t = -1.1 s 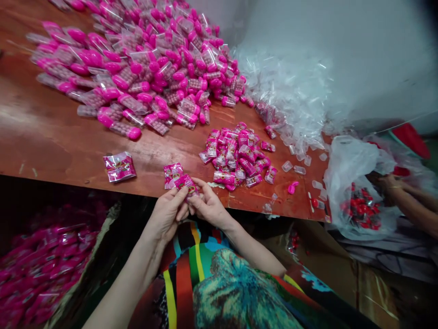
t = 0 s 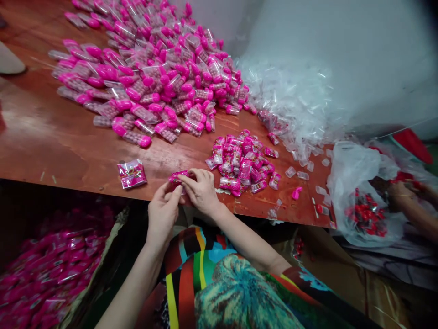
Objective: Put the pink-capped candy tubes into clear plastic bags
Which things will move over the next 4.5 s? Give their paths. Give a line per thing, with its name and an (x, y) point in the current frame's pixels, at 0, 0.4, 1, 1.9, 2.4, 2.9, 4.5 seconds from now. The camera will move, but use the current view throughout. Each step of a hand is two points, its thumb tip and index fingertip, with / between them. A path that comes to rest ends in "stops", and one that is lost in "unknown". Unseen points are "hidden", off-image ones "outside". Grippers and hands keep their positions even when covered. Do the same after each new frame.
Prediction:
pink printed plastic sleeve: (178, 178) (182, 173) (169, 175) (173, 174) (188, 180) (191, 181) (198, 185)
pink-capped candy tube: hidden hidden hidden (202, 175) (209, 189) (215, 186) (209, 193)
left hand: (184, 186)/(181, 189) (190, 178)/(183, 190) (173, 172)/(172, 186) (177, 172)/(168, 185) (193, 179)/(187, 190) (194, 182)/(189, 195) (206, 185)/(202, 208)
right hand: (183, 185)/(177, 177) (189, 178)/(185, 167) (182, 160)/(175, 155) (204, 175)/(201, 180) (216, 195)/(208, 186) (212, 191)/(213, 180) (211, 195)/(203, 185)

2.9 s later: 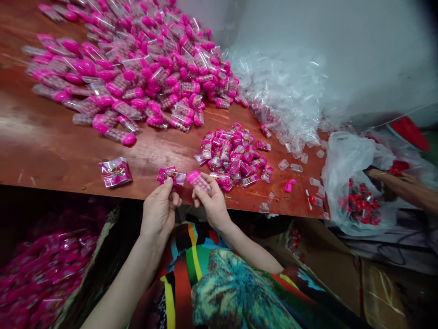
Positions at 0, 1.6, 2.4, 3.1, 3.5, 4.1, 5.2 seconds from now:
pink printed plastic sleeve: (172, 177) (179, 182) (181, 181) (184, 183) (183, 186) (219, 150) hidden
pink-capped candy tube: (200, 182) (193, 189) (190, 188) (188, 185) (185, 187) (219, 150) hidden
left hand: (176, 178)/(173, 193) (188, 181)/(185, 205) (188, 183)/(183, 201) (196, 191)/(192, 205) (189, 184)/(181, 173) (225, 155)/(221, 147) (169, 188)/(170, 184)
right hand: (196, 187)/(199, 176) (194, 191)/(188, 181) unknown

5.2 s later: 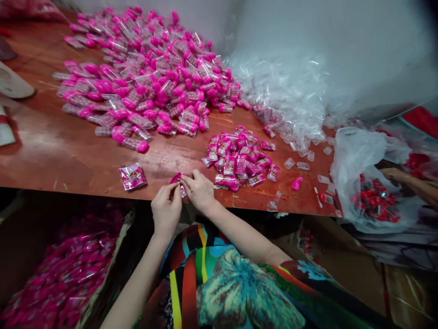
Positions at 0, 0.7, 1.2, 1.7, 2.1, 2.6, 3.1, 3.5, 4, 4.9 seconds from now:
pink printed plastic sleeve: (178, 182) (188, 176) (195, 173) (186, 161) (173, 159) (172, 165) (181, 180) (190, 187) (194, 189) (199, 185)
pink-capped candy tube: hidden hidden hidden hidden (186, 114) (189, 122) (202, 182) (206, 193) (213, 190) (210, 196)
left hand: (181, 189)/(181, 186) (188, 183)/(181, 180) (200, 174)/(196, 178) (190, 159)/(188, 167) (175, 159)/(171, 172) (174, 163)/(168, 175) (179, 174)/(177, 186) (190, 182)/(189, 194) (196, 185)/(195, 195) (196, 184)/(198, 198)
right hand: (181, 182)/(180, 179) (199, 173)/(199, 158) (196, 173)/(195, 162) (189, 159)/(182, 152) (188, 120)/(188, 112) (184, 131)/(186, 126) (204, 183)/(211, 180) (207, 197)/(216, 192) (215, 193)/(215, 186) (212, 196)/(210, 187)

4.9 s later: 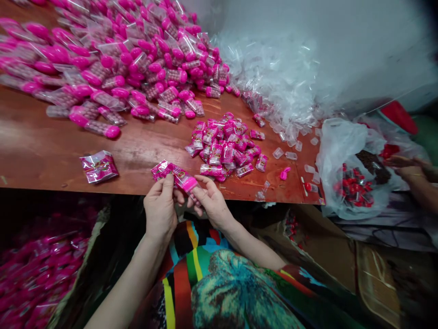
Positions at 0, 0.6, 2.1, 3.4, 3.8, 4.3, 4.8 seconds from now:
pink printed plastic sleeve: (175, 175) (176, 177) (185, 194) hidden hidden hidden hidden
bunch of wrapped candy tubes: (218, 154) (218, 154) (218, 154) (218, 154) (221, 151) (220, 141) (227, 131)
left hand: (173, 174)/(177, 190) (188, 178)/(188, 193) (195, 198)/(194, 195) (190, 163)/(182, 147) (223, 146)/(210, 128) (225, 134)/(217, 123) (220, 118)/(230, 132)
right hand: (194, 187)/(193, 178) (192, 196)/(193, 177) (196, 191)/(188, 181) (217, 186)/(243, 164) (206, 175)/(233, 148) (212, 163)/(225, 137) (221, 152)/(231, 123)

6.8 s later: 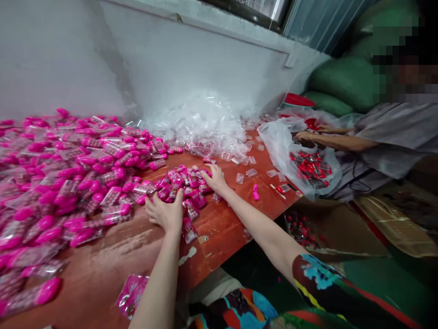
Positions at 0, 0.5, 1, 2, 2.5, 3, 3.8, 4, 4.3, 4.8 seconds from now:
bunch of wrapped candy tubes: (182, 185) (175, 191) (180, 183) hidden hidden hidden hidden hidden hidden hidden
handful of wrapped candy tubes: hidden hidden hidden (141, 205) (141, 205) (151, 185) (181, 179) (193, 185) (202, 185) (196, 178)
left hand: (182, 191)/(159, 193) (180, 185)/(161, 187) (174, 176)/(162, 179) unknown
right hand: (202, 173)/(205, 166) (171, 180)/(173, 176) (174, 173)/(173, 176) unknown

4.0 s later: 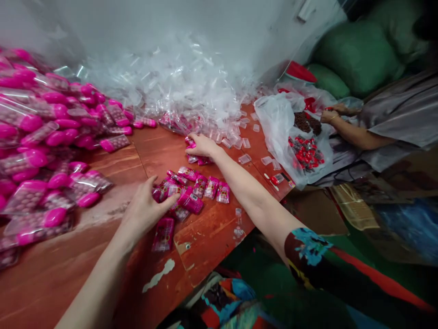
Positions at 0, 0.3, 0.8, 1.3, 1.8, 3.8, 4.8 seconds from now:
handful of wrapped candy tubes: (163, 194) (179, 188) (168, 183) hidden hidden hidden hidden
few wrapped candy tubes: hidden hidden hidden (218, 192) (218, 192) hidden (183, 187)
left hand: (174, 196)/(160, 178) (192, 207)/(170, 177) (174, 182)/(158, 169) (146, 203)/(121, 179) unknown
right hand: (188, 153)/(190, 140) (182, 167)/(175, 153) (161, 179)/(154, 162) (129, 199)/(114, 167) outside unknown

